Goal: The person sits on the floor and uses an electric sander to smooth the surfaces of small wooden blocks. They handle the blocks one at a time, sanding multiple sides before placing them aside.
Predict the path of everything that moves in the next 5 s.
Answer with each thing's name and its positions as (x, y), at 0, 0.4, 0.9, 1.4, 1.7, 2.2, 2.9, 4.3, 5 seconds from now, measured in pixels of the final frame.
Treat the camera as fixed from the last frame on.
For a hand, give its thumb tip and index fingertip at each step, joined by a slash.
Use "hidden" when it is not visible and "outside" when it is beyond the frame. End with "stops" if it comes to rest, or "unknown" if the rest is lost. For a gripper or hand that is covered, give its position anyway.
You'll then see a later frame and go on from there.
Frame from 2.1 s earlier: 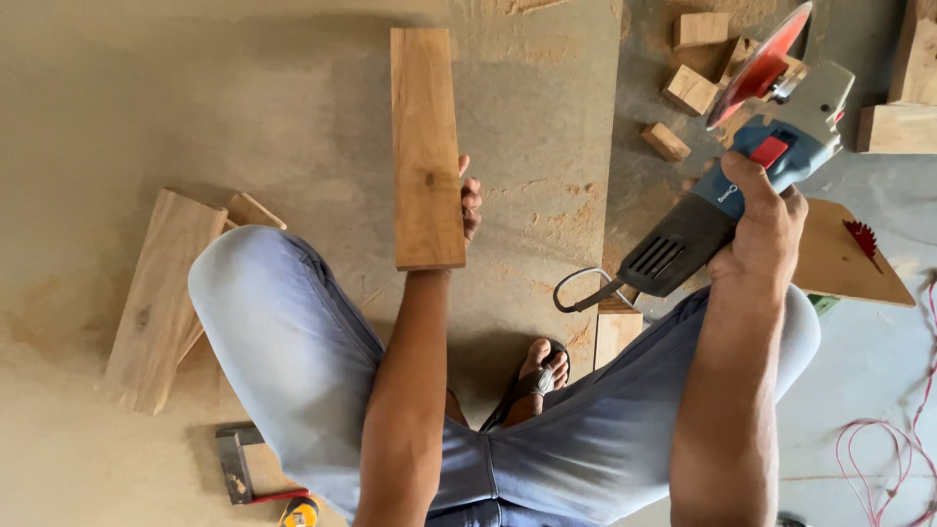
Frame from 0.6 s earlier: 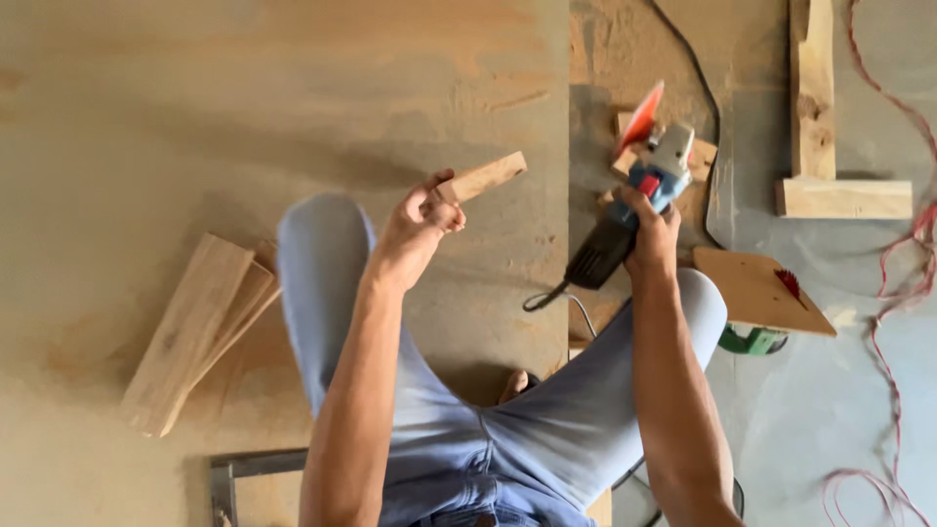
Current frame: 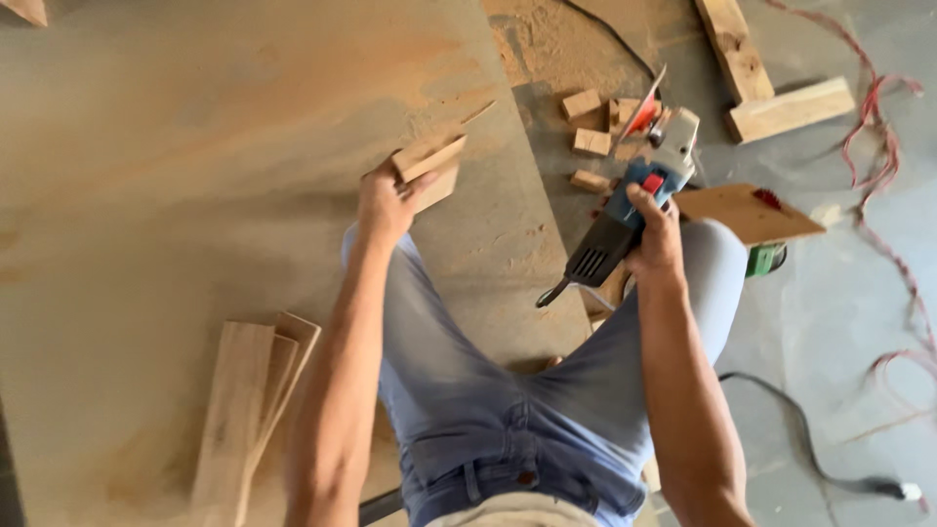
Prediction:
blue angle grinder with orange sanding disc: (637, 198) (621, 201) (621, 190) (547, 216) (513, 222) (529, 219) (556, 206) (580, 199) (582, 195)
short wooden plank: (430, 165) (461, 179) (461, 182) (452, 178) (448, 179) (440, 182) (457, 177) stops
left hand: (429, 176)/(414, 157) (458, 187)/(448, 174) (454, 192)/(445, 163) (455, 190)/(451, 170) (453, 192)/(455, 169) (446, 194)/(450, 179) (452, 194)/(450, 175) stops
right hand: (630, 189)/(627, 179) (648, 179)/(621, 180) (646, 172)/(610, 172) (524, 236)/(564, 195) (507, 254)/(536, 208) (515, 246)/(546, 207) (530, 231)/(562, 195) (555, 226)/(586, 191) (555, 224)/(586, 187)

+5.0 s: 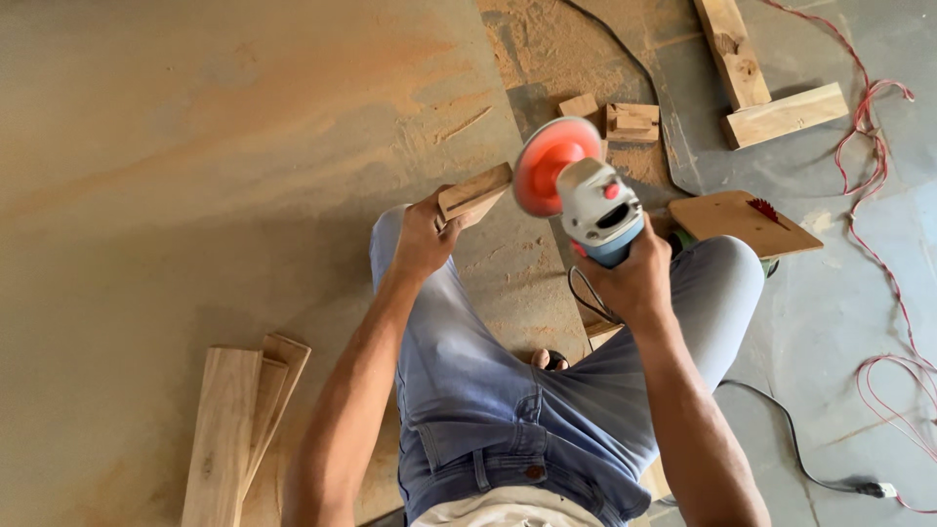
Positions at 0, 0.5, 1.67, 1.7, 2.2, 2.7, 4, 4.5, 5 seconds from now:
blue angle grinder with orange sanding disc: (602, 217) (604, 216) (632, 199) (636, 196) (632, 221) (635, 221) (539, 240) (552, 231) (632, 194)
short wooden plank: (474, 196) (476, 196) (474, 193) (472, 193) (468, 194) (519, 181) (445, 209) (454, 192) (482, 183)
left hand: (464, 214)/(463, 190) (463, 214)/(464, 191) (465, 211)/(465, 184) (466, 208)/(462, 179) (477, 163)/(466, 128) (497, 196)/(492, 171) (466, 207)/(471, 174) (458, 208)/(467, 176) (467, 204)/(468, 174)
right hand: (574, 246)/(606, 208) (574, 245)/(608, 209) (599, 227)/(630, 198) (601, 226)/(630, 199) (604, 233)/(621, 219) (605, 231)/(623, 218) (529, 269)/(562, 227) (535, 262)/(570, 221) (595, 228)/(630, 195)

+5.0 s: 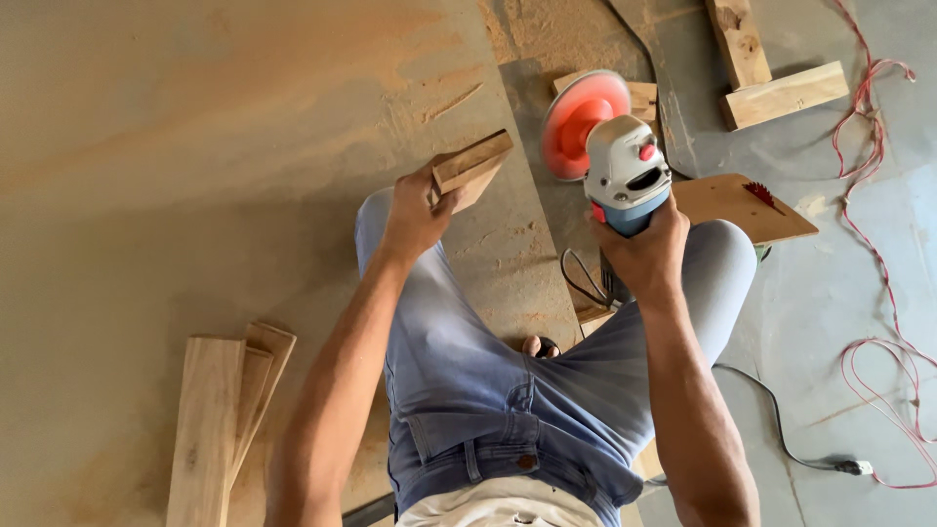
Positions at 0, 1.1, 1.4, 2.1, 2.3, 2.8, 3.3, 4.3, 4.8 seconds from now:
blue angle grinder with orange sanding disc: (628, 181) (568, 211) (536, 222) (617, 190) (593, 200) (552, 221) (619, 189) (608, 190) (564, 220)
short wooden plank: (473, 168) (458, 181) (436, 196) (473, 175) (470, 174) (446, 190) (478, 175) (471, 174) (451, 188)
right hand: (589, 216)/(625, 183) (547, 240)/(579, 197) (524, 257)/(558, 211) (584, 224)/(619, 185) (568, 232)/(599, 192) (539, 253)/(573, 212) (588, 223)/(620, 182) (580, 224)/(612, 183) (547, 251)/(582, 209)

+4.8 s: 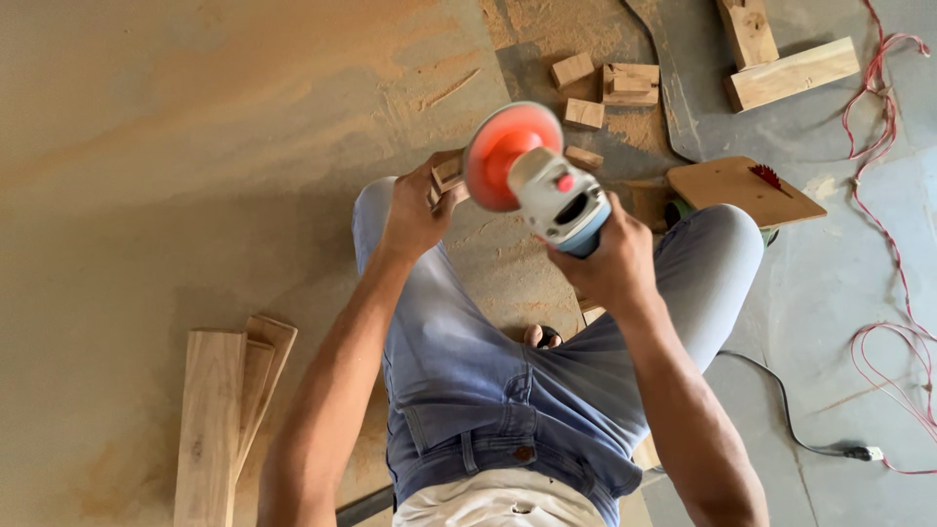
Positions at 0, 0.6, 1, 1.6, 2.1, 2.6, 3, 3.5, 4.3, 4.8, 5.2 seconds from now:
blue angle grinder with orange sanding disc: (564, 208) (607, 184) (587, 191) (546, 207) (623, 158) (629, 194) (631, 195) (613, 195) (559, 234) (592, 212) (565, 230)
short wooden plank: (449, 176) (470, 166) (461, 166) (439, 181) (467, 155) (442, 154) (461, 167) (451, 148) stops
left hand: (452, 185)/(458, 153) (456, 186)/(460, 152) (456, 185)/(456, 152) (450, 187)/(460, 160) (462, 177)/(454, 138) (456, 170)/(399, 106) (509, 208)/(437, 125) (492, 194)/(432, 108) (475, 181)/(428, 121) (485, 194)/(427, 120) (473, 184)/(430, 119)
right hand: (546, 240)/(582, 196) (580, 220)/(612, 172) (567, 223)/(599, 177) (537, 239)/(569, 193) (587, 192)/(614, 158) (602, 209)/(616, 192) (601, 206)/(616, 192) (583, 215)/(600, 195) (546, 263)/(576, 217) (563, 244)/(596, 202) (549, 258)/(580, 213)

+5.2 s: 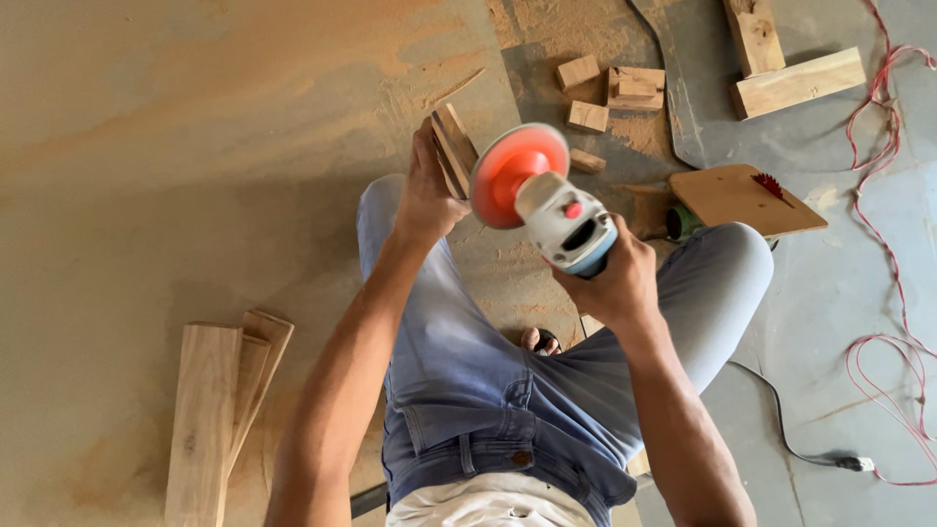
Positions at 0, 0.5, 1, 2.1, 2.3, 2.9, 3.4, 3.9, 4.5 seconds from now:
blue angle grinder with orange sanding disc: (570, 233) (599, 213) (574, 226) (612, 209) (592, 222) (562, 233) (565, 228) (586, 215) (580, 219)
left hand: (477, 184)/(435, 117) (494, 194)/(439, 117) (487, 178)/(438, 114) (437, 96)/(430, 124) (454, 109)/(439, 135) (461, 109)/(453, 135) (458, 107)/(452, 134) (458, 104)/(452, 128) (460, 107)/(446, 134)
right hand: (552, 260)/(585, 216) (568, 242)/(604, 197) (555, 252)/(590, 208) (579, 234)/(599, 208) (560, 246)/(582, 216) (547, 259)/(578, 216) (548, 255)/(580, 217) (561, 246)/(593, 205) (557, 245)/(593, 202)

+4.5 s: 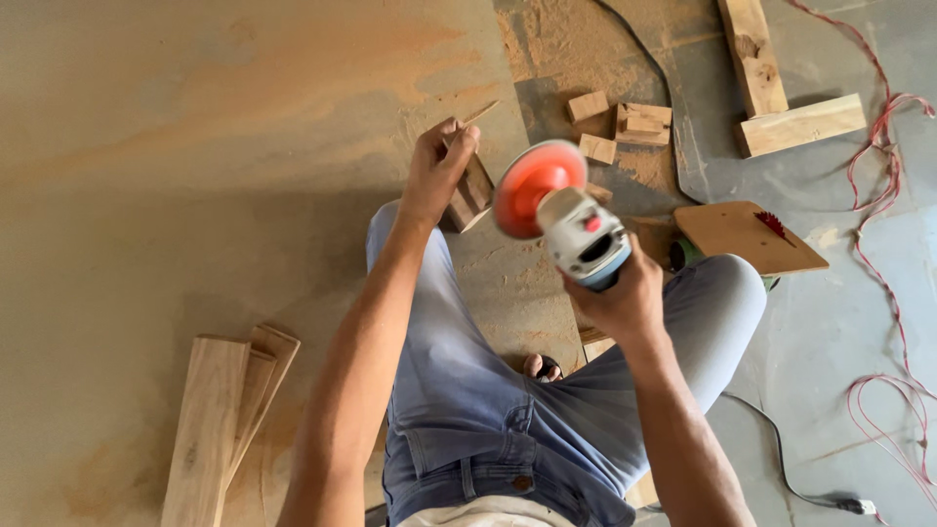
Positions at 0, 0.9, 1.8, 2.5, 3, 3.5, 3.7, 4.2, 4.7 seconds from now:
blue angle grinder with orange sanding disc: (587, 244) (590, 248) (649, 231) (654, 237) (654, 233) (647, 231) (655, 233) (720, 180) (678, 171)
short wooden plank: (468, 187) (471, 190) (473, 174) (179, 241) (137, 447) (128, 470) (128, 470) hidden hidden
left hand: (472, 130)/(458, 156) (470, 131)/(462, 155) (487, 212)/(401, 136) (340, 138)/(268, 114) (237, 420)/(163, 399) (325, 361)/(314, 326) (306, 377)/(291, 345) (267, 348)/(249, 337) (580, 195)/(580, 185)
right hand: (563, 269)/(600, 228) (566, 271)/(600, 237) (624, 239)/(638, 225) (667, 220)/(660, 212) (649, 225)/(647, 218) (642, 216)/(644, 207) (646, 218)/(649, 207) (692, 177)/(709, 164) (657, 138)/(676, 130)

